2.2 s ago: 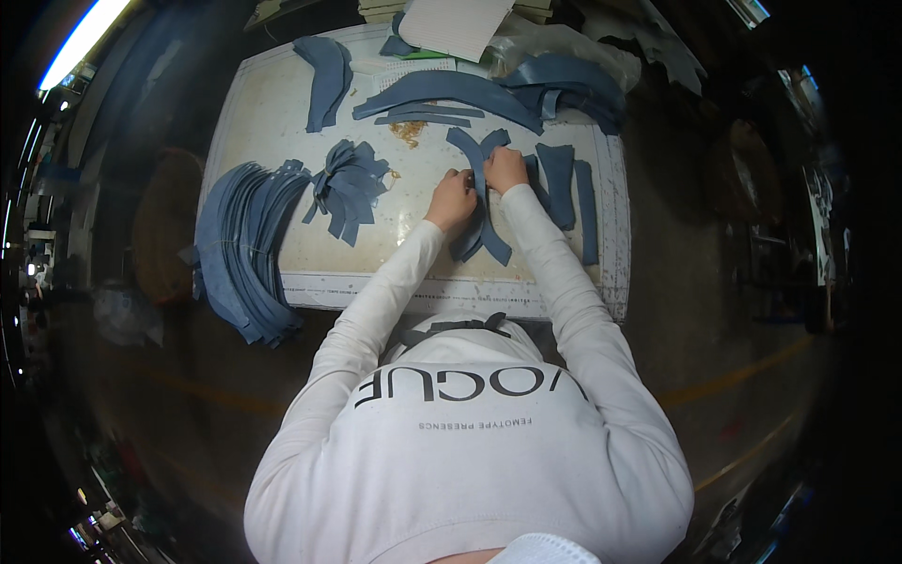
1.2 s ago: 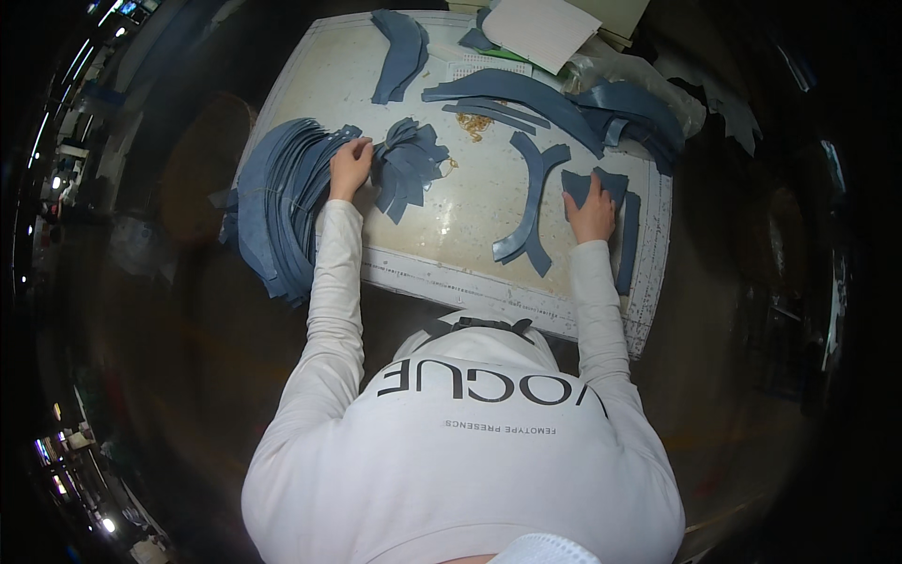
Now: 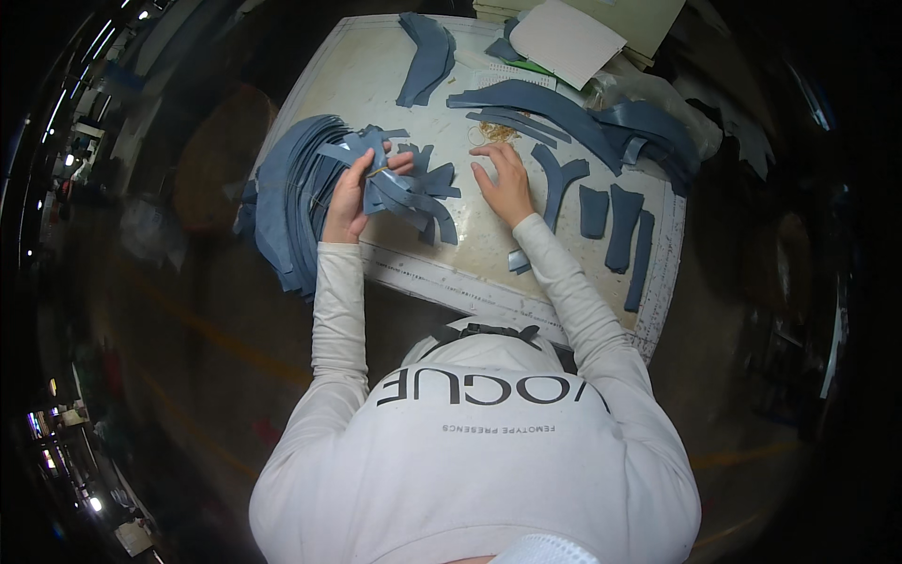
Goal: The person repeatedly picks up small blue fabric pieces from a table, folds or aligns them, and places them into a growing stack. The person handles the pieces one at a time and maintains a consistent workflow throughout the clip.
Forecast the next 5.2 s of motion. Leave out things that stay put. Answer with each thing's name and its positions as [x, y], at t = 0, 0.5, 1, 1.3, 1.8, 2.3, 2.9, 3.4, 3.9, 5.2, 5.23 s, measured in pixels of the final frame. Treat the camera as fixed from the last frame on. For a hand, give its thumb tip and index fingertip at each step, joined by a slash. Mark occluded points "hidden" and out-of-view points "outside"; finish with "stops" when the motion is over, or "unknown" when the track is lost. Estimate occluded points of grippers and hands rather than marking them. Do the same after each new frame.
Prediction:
bundle of blue fabric pieces: [378, 172] [438, 189] [397, 157] [438, 177] [474, 214] [475, 214] [475, 208] hidden hidden hidden hidden
straight blue fabric strip: hidden hidden hidden hidden hidden hidden [495, 218] [471, 240] [475, 235] [637, 263] [637, 264]
left hand: [372, 150]/[395, 149] [429, 166]/[439, 170] [375, 124]/[389, 126] [430, 133]/[450, 135] [440, 191]/[435, 192] [478, 255]/[461, 231] [481, 252]/[473, 246] [466, 216]/[458, 206] [463, 198]/[466, 203] [633, 313]/[632, 327] [632, 320]/[629, 333]
right hand: [473, 174]/[474, 153] [446, 222]/[450, 212] [482, 245]/[490, 240] [484, 180]/[479, 170] [496, 236]/[499, 222] [504, 221]/[505, 203] [503, 231]/[510, 221] [493, 223]/[502, 209] [477, 224]/[480, 205] [646, 225]/[648, 218] [645, 226]/[647, 218]

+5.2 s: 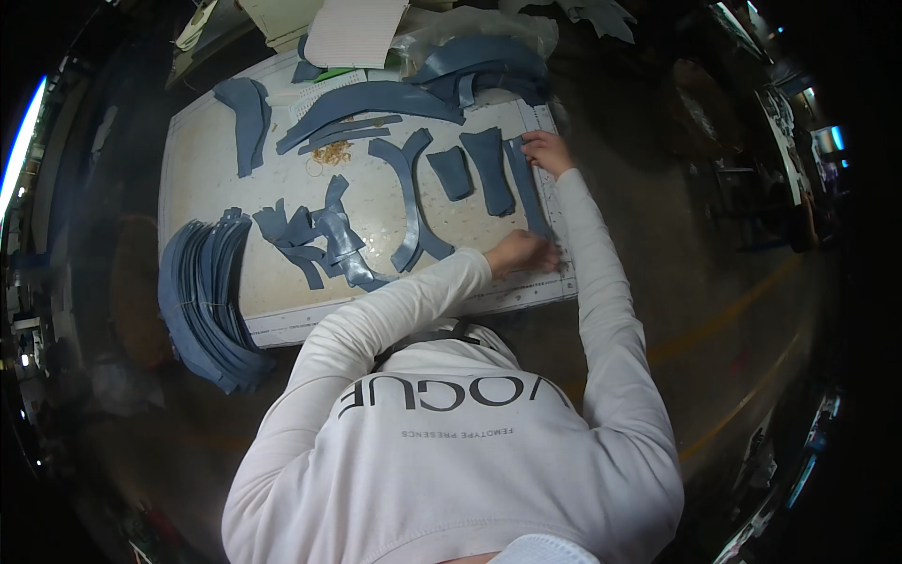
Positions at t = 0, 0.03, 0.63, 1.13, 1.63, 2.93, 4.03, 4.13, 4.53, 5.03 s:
short tapered blue fabric piece: hidden hidden [339, 220] [362, 204] [355, 235] [446, 161] [445, 169] stops
long tapered blue fabric piece: hidden hidden hidden hidden hidden [331, 216] [359, 223] [362, 221] hidden hidden
long tapered blue fabric piece: hidden hidden hidden hidden hidden hidden [397, 173] [386, 194] [375, 208] [491, 164]
left hand: [546, 238]/[554, 251] [548, 245]/[554, 258] [321, 232]/[313, 236] [321, 246]/[313, 245] [320, 231]/[347, 231] [343, 224]/[332, 218] [319, 219]/[357, 199] [320, 214]/[358, 196] [356, 202]/[378, 196] [324, 226]/[336, 218]
right hand: [521, 147]/[520, 139] [520, 148]/[519, 140] [375, 221]/[382, 208] [368, 203]/[372, 191] [347, 222]/[338, 211] [437, 168]/[440, 149] [410, 176]/[410, 168] [398, 189]/[396, 180] [389, 210]/[391, 192] [500, 163]/[506, 145]

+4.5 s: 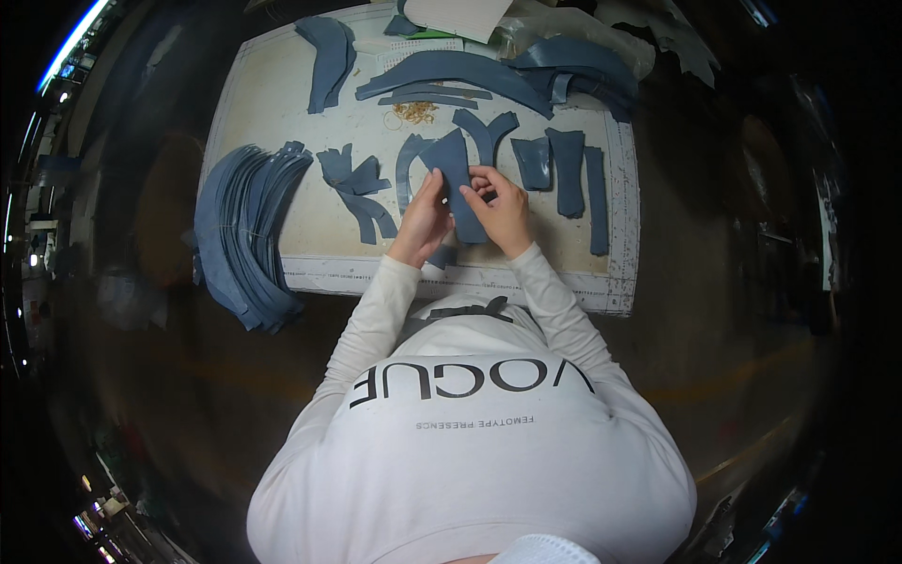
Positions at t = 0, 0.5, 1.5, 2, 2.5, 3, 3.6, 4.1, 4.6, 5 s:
long tapered blue fabric piece: [457, 180] [567, 169] stops
curved blue fabric strip: [406, 176] [406, 176] [408, 210] [413, 214] [398, 175] [407, 207] [401, 197] [472, 169] [488, 178] [485, 174]
curved blue fabric strip: hidden hidden hidden hidden [410, 209] [410, 209] [408, 162] [477, 112] [502, 129] [499, 127]
left hand: [435, 169]/[458, 169] [393, 185]/[405, 180] [417, 237]/[403, 239] [414, 234]/[404, 231] [357, 158]/[359, 148] [387, 152]/[373, 144] [399, 214]/[399, 209] [466, 126]/[467, 129] [467, 179]/[468, 175] [394, 162]/[389, 163]
right hand: [465, 186]/[472, 169] [574, 170]/[584, 155] [412, 216]/[399, 199] [416, 225]/[407, 220] [427, 203]/[434, 195] [415, 240]/[411, 234] [411, 221]/[411, 206] [477, 199]/[474, 174] [500, 201]/[501, 180] [496, 189]/[496, 175]

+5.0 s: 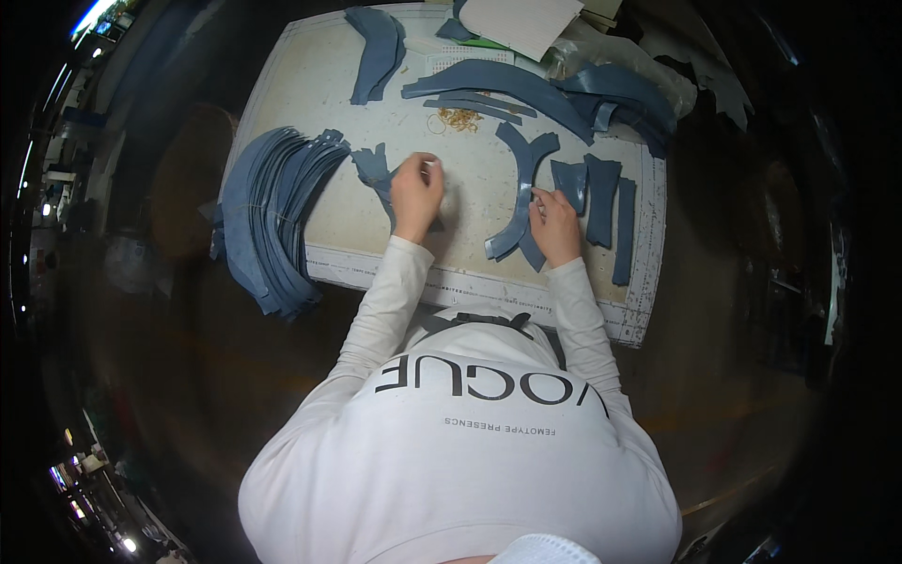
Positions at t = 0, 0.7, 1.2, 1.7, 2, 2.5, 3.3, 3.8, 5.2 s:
bundle of blue fabric pieces: [378, 175] [391, 193] [366, 170] [285, 148] [422, 207] [420, 207] [407, 202] stops
narrow curved blue fabric strip: hidden hidden hidden hidden hidden [427, 186] [445, 171] [472, 148] [472, 148]
left hand: [433, 166]/[427, 166] [388, 159]/[403, 152] [333, 138]/[350, 135] [306, 141]/[293, 140] [417, 203]/[407, 178] [396, 217]/[387, 201] [433, 239]/[426, 208] [444, 242]/[441, 232] [383, 227]/[370, 216]
right hand: [530, 207]/[532, 193] [406, 191]/[411, 181] [426, 240]/[431, 235] [489, 171]/[488, 159] [492, 166]/[488, 155] [455, 223]/[444, 194] [450, 154]/[444, 147] [452, 250]/[435, 210] [448, 175]/[442, 155]

